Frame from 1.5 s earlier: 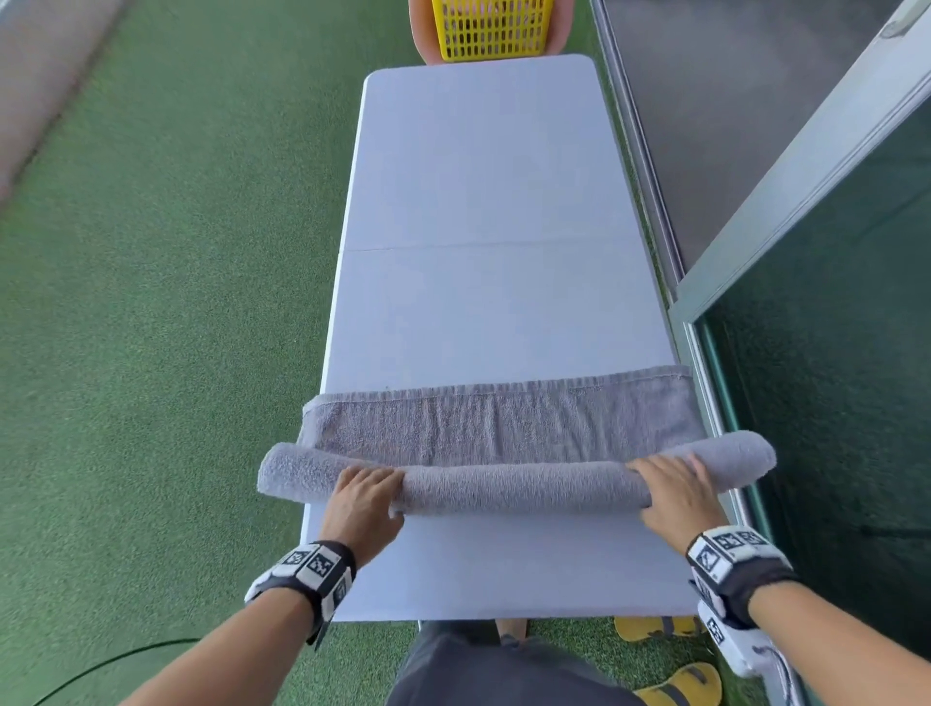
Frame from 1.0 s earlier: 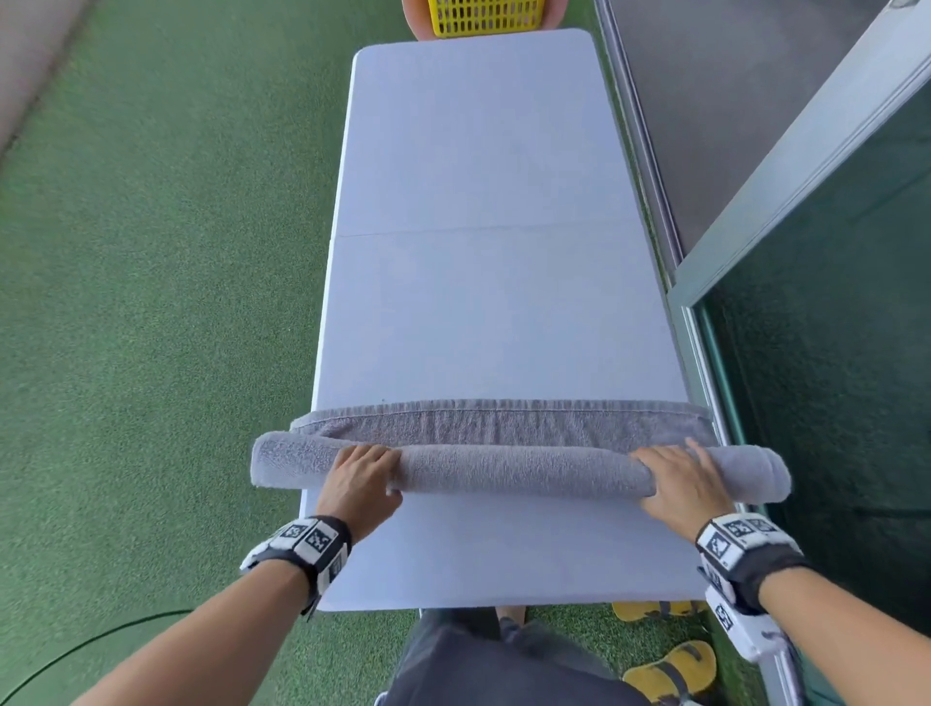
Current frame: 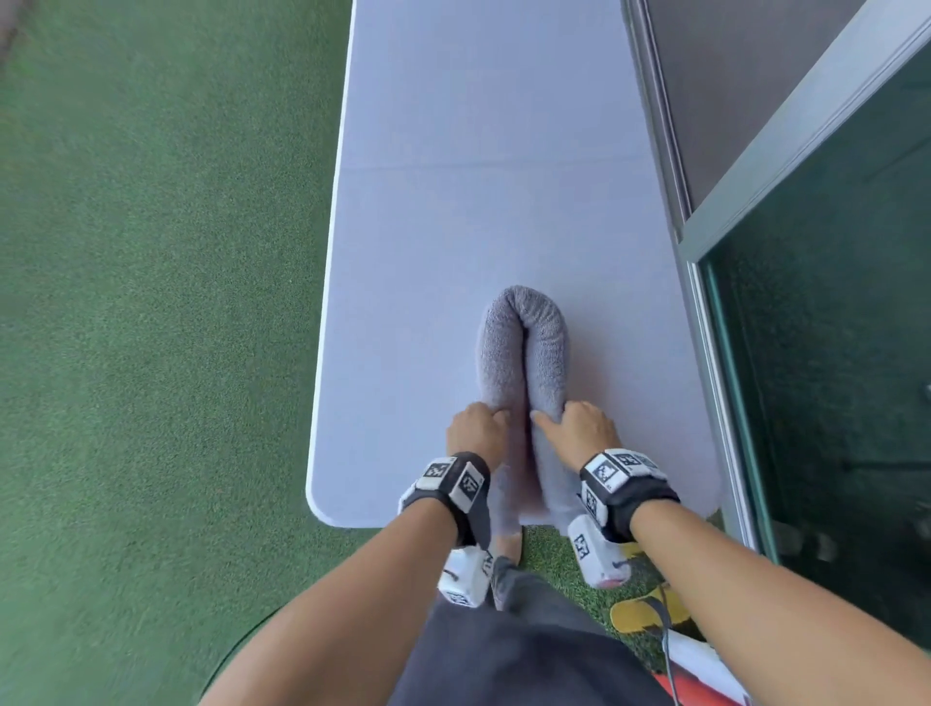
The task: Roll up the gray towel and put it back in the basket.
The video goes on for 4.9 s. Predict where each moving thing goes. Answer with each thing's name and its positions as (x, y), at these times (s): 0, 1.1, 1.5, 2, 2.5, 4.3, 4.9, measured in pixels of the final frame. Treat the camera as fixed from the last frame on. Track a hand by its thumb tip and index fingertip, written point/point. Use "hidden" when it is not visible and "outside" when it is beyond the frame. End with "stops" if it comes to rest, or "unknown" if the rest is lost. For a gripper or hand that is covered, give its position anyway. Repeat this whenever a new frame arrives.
gray terry towel: (524, 393) hidden hidden hidden hidden outside outside

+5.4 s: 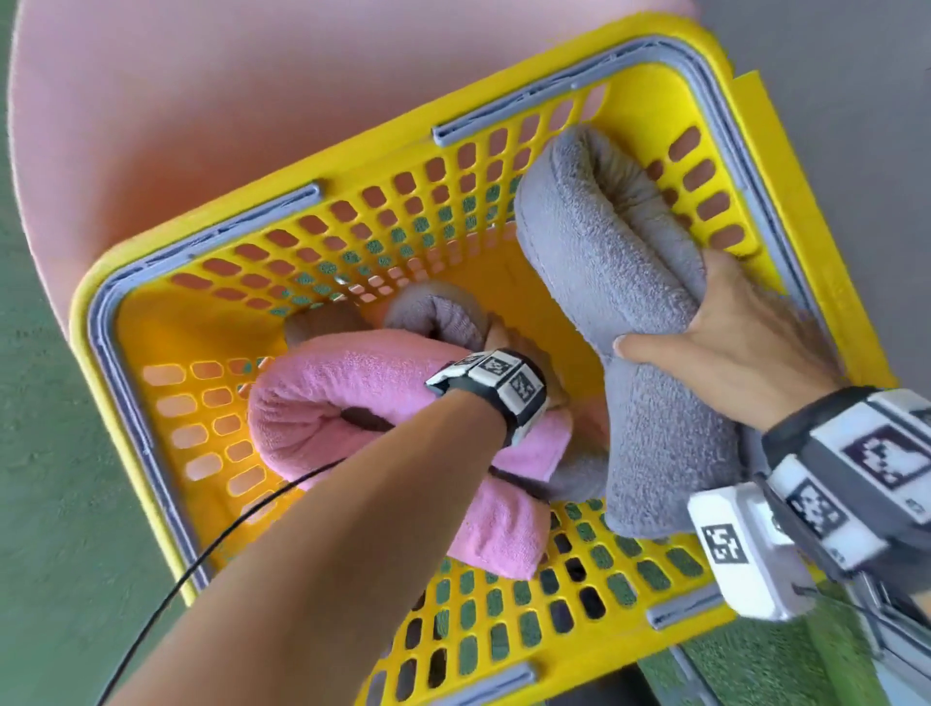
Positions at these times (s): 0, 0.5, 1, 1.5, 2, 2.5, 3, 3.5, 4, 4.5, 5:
gray terry towel: (652, 317) (557, 318) (484, 302) stops
bright pink rolled towel: (386, 408) (386, 408) (408, 444) (402, 448) (595, 332) (484, 318) stops
blue-gray rolled towel: (444, 320) (444, 329) (457, 357) (427, 330) (427, 330) (448, 386) (499, 368) (580, 339) (585, 325) stops
brownish-gray rolled towel: (323, 323) (323, 323) (323, 323) (323, 323) (323, 323) (323, 323) (323, 323) (338, 402) (328, 415) (318, 438) (318, 438)
salmon pink rolled towel: hidden hidden hidden hidden hidden hidden (349, 422) (349, 422) (453, 419) (453, 394) (431, 387)
left hand: (574, 399)/(551, 360) (559, 397)/(541, 371) (397, 367)/(367, 362) (410, 457)/(399, 476) (573, 342)/(537, 344) (454, 400)/(416, 414) (457, 379)/(408, 389) (396, 399)/(356, 397) (371, 390)/(365, 392) (447, 399)/(441, 402) (393, 388)/(392, 401)
right hand: (614, 345)/(689, 266) (576, 333)/(576, 308) (430, 337)/(440, 302) (417, 409)/(410, 347) (606, 333)/(645, 288) (453, 412)/(507, 344) (533, 343)/(549, 289) (483, 358)/(480, 326) (496, 388)/(498, 371) (482, 392)/(504, 340) (459, 404)/(476, 393)

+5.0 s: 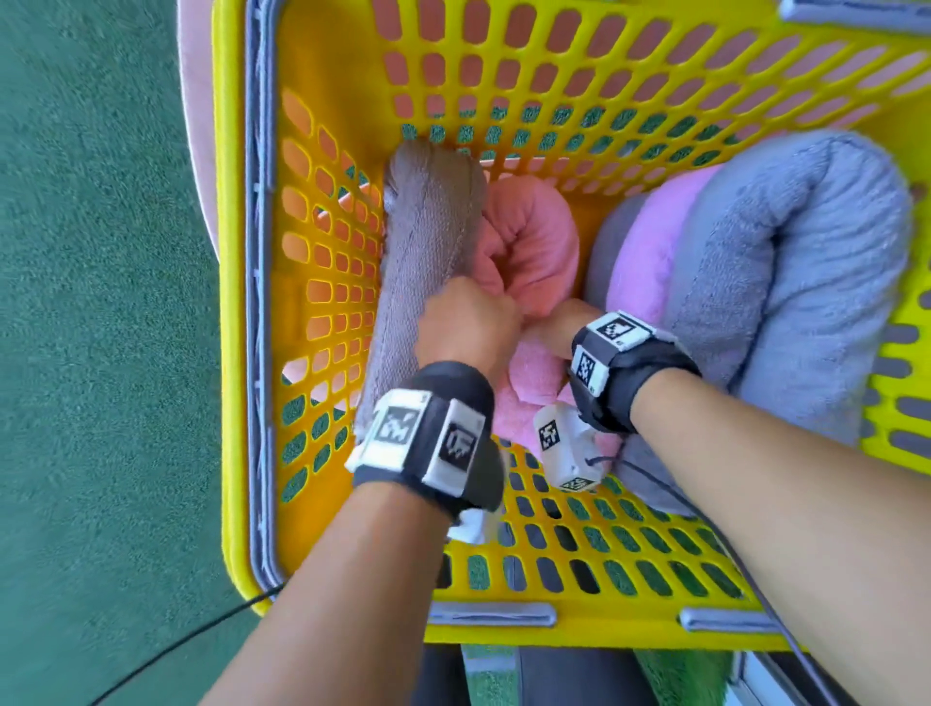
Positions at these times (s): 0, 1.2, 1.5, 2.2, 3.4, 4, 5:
brownish-gray rolled towel: (419, 284) (475, 278) (492, 276) (512, 285) (506, 289) (473, 284) (468, 286)
salmon pink rolled towel: (527, 298) (476, 336) stops
left hand: (488, 282)/(472, 297) (450, 300)/(409, 294) (450, 277)/(412, 278) (502, 290)/(460, 280) (483, 266)/(432, 224) (431, 302)/(378, 285) (502, 274)/(471, 301)
right hand: (531, 330)/(545, 327) (511, 302)/(561, 263) (521, 290)/(546, 274) (522, 296)/(535, 301) (496, 290)/(558, 270) (504, 297)/(523, 286) (512, 283)/(551, 270)

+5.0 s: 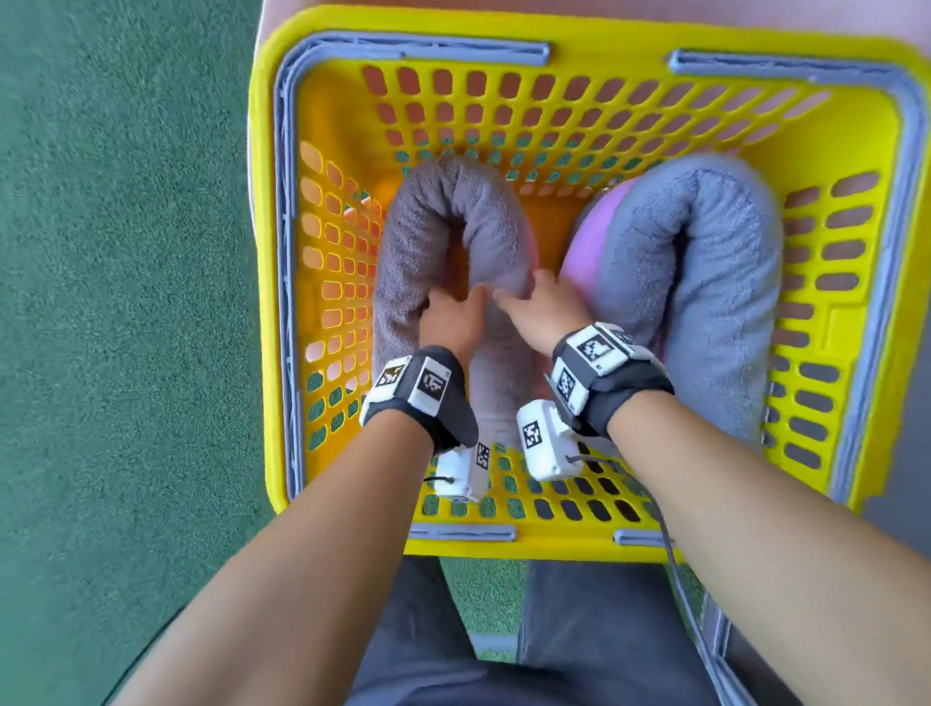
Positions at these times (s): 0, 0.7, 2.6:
bright pink rolled towel: (588, 255) (588, 255) (628, 300)
blue-gray rolled towel: (687, 298) (679, 308) (432, 287)
left hand: (487, 276)/(462, 298) (678, 355)/(637, 334) (553, 317)/(547, 323)
right hand: (496, 285)/(532, 277) (685, 358)/(739, 338) (605, 301)/(599, 305)

